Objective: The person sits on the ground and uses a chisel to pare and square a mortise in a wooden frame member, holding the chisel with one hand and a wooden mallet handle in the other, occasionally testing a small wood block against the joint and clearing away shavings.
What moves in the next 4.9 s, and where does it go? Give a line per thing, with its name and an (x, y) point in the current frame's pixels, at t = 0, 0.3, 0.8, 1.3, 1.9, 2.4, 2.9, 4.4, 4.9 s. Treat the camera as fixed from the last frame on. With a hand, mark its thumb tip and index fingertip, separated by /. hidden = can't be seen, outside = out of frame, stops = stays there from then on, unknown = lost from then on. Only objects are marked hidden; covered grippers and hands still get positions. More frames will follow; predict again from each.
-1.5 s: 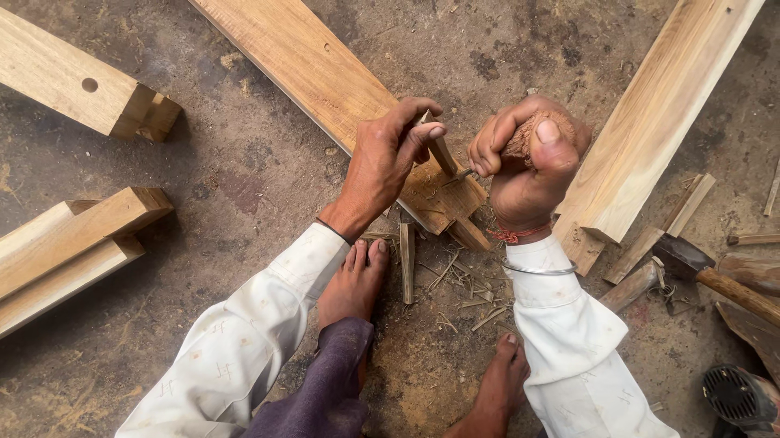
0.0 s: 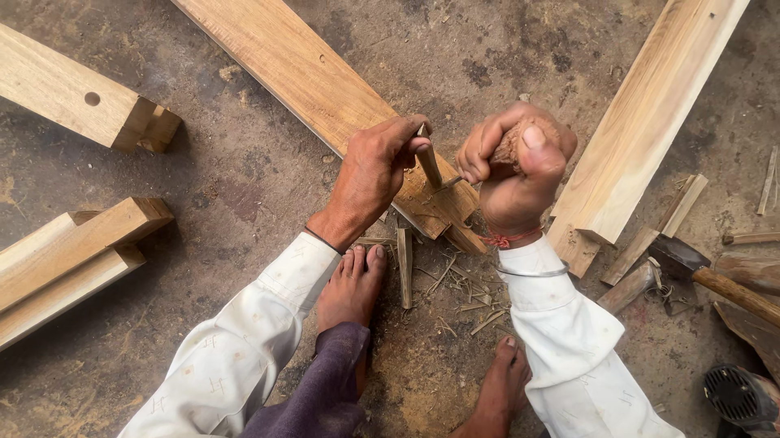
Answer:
wooden-handled chisel: (505, 150) (553, 140) (509, 143) (545, 131) (487, 153) (515, 149) (573, 135) (509, 142) (533, 145)
tapered wooden peg: (428, 158) (426, 157) (425, 156) (426, 155) (427, 157) (424, 161) (423, 162) (412, 163) (412, 166)
left hand: (429, 138)/(425, 130) (426, 133)/(425, 127) (427, 135)/(424, 127) (428, 134)/(427, 128) (424, 132)/(425, 122) (413, 135)/(424, 125) (408, 139)/(422, 132) (384, 147)/(413, 136) (388, 147)/(416, 135)
right hand: (553, 111)/(501, 145) (614, 141)/(535, 142) (567, 101)/(509, 133) (587, 114)/(518, 140) (544, 124)/(499, 144) (564, 118)/(511, 142) (619, 121)/(535, 139) (566, 108)/(506, 141) (558, 117)/(500, 150)

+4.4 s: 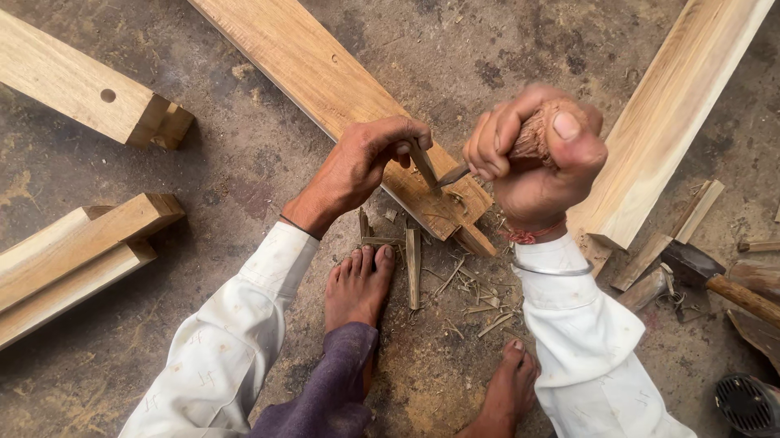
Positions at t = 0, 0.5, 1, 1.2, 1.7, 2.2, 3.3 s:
wooden-handled chisel: (524, 145) (549, 148) (524, 147) (537, 150) (528, 150) (546, 141) (533, 155)
tapered wooden peg: (423, 164) (423, 167) (435, 162) stops
left hand: (395, 147)/(424, 136) (399, 148)/(427, 136) (432, 144)/(433, 127) (444, 141)/(428, 130) (441, 148)/(444, 129) (437, 139)/(435, 130) (443, 140)/(440, 125)
right hand: (585, 112)/(520, 144) (576, 121)/(514, 153) (558, 125)/(511, 155) (576, 127)/(522, 156) (577, 117)/(525, 149) (630, 122)/(539, 145) (578, 153)/(521, 146)

